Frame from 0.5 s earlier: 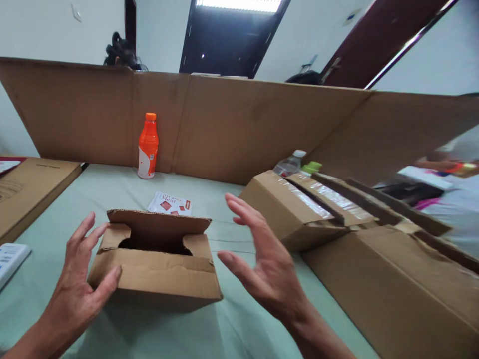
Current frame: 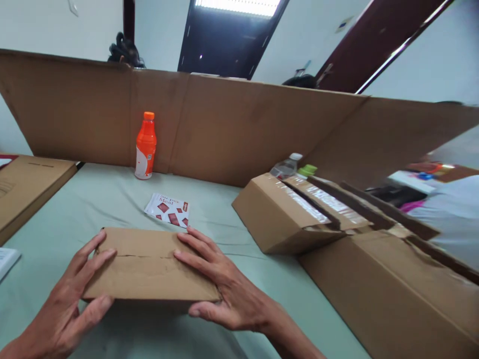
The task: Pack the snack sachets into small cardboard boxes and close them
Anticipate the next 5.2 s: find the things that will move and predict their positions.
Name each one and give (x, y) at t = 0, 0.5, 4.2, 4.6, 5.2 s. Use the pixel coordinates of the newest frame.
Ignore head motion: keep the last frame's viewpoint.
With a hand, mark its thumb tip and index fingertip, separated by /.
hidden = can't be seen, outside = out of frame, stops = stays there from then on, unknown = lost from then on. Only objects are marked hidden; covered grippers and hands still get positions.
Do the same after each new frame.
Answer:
small brown cardboard box: (152, 267) (272, 323) hidden hidden hidden
left hand: (106, 287)/(115, 251) (190, 302)/(215, 268) unknown
right hand: (189, 319)/(173, 254) outside/(308, 315) unknown

